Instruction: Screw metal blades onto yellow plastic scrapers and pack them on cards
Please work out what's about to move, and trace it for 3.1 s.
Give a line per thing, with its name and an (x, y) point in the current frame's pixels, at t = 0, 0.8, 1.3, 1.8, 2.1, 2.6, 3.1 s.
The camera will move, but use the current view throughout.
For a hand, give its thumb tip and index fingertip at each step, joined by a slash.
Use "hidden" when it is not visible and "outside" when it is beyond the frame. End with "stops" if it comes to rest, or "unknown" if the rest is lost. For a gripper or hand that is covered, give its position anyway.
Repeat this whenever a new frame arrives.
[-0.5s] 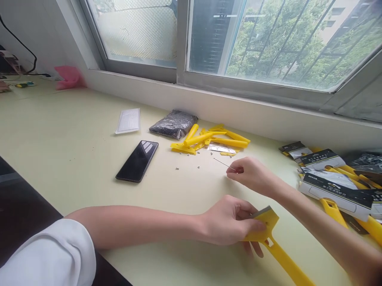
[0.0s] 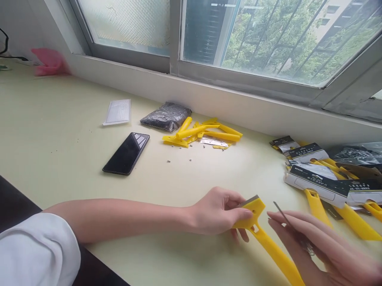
left hand: (265, 215)/(258, 222) (260, 211)/(258, 221) (257, 214)/(260, 221) (263, 216)/(260, 221) (265, 217)/(257, 224) (262, 218)/(262, 223) (257, 220)/(264, 218)

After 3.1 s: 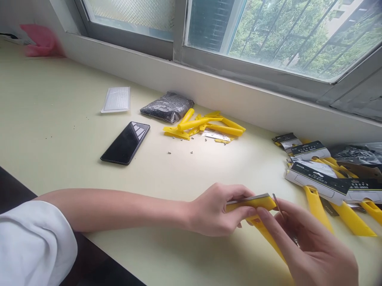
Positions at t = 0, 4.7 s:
yellow plastic scraper with metal blade: (256, 219) (241, 177)
small screwdriver with red collar: (285, 222) (263, 208)
left hand: (260, 214)/(266, 212) (241, 179)/(236, 176)
right hand: (264, 214)/(271, 203) (266, 217)/(266, 218)

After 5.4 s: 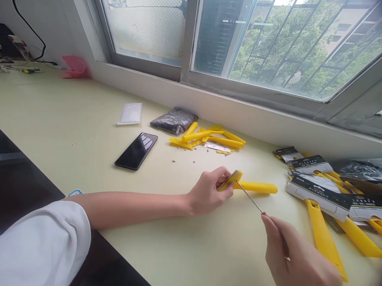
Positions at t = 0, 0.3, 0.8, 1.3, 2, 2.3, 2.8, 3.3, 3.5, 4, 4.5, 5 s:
right hand: (264, 227)/(266, 221) (267, 225)/(267, 225) (265, 227)/(265, 215) (269, 227)/(272, 214) (260, 228)/(258, 223) (270, 223)/(270, 225) (267, 222)/(270, 231) (259, 227)/(257, 218) (260, 224)/(252, 220) (259, 221)/(274, 252) (260, 223)/(262, 217) (265, 217)/(258, 223)

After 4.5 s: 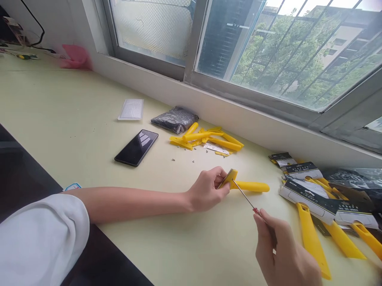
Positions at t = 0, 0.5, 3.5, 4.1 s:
yellow plastic scraper with metal blade: (235, 184) (237, 182) (274, 223) (281, 222)
small screwdriver with red collar: (255, 210) (256, 214) (279, 245) (298, 252)
small metal screw: (233, 180) (235, 183) (268, 238) (281, 242)
left hand: (233, 186)/(227, 185) (233, 189)/(229, 189) (226, 174)/(223, 173) (195, 160)/(193, 165)
right hand: (255, 222)/(257, 217) (260, 217)/(252, 223) (281, 235)/(273, 215) (298, 240)/(279, 218)

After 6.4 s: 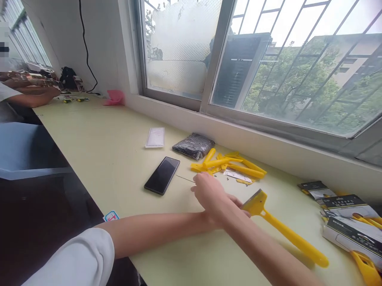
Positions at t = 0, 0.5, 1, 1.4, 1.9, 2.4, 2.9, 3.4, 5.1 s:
yellow plastic scraper with metal blade: hidden hidden (259, 197) (271, 217) (273, 220) (271, 219) (263, 214) (265, 216) (268, 217)
small screwdriver with red collar: (195, 183) (190, 183) (243, 216) (261, 236) (259, 238) (278, 235) (284, 230) (264, 235) (260, 243)
small metal screw: hidden hidden hidden (272, 208) (277, 215) (275, 213) (261, 203) (265, 205) (271, 208)
right hand: (182, 184)/(184, 176) (182, 179)/(185, 171) (239, 210)/(234, 209) (260, 230)/(257, 226) (266, 230)/(262, 224) (263, 221)/(277, 230) (284, 241)/(277, 231) (271, 247)/(268, 238) (266, 238)/(257, 250)

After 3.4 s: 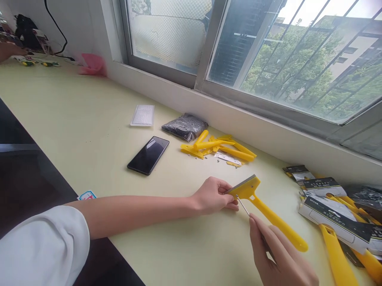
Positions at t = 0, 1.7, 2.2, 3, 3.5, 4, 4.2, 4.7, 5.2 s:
yellow plastic scraper with metal blade: (252, 197) (255, 198) (252, 196) (249, 194) (253, 196) (252, 195) (252, 195) (256, 192) (267, 207)
small screwdriver with red collar: (249, 215) (245, 222) (247, 223) (251, 225) (248, 226) (246, 226) (246, 225) (261, 240) (255, 250)
left hand: (239, 201)/(241, 199) (235, 200)/(241, 197) (239, 200)/(238, 195) (237, 197)/(235, 194) (238, 199)/(235, 196) (238, 199)/(234, 197) (240, 200)/(236, 197) (243, 205)/(233, 200) (248, 219)/(243, 212)
right hand: (254, 226)/(253, 218) (251, 219)/(240, 228) unknown

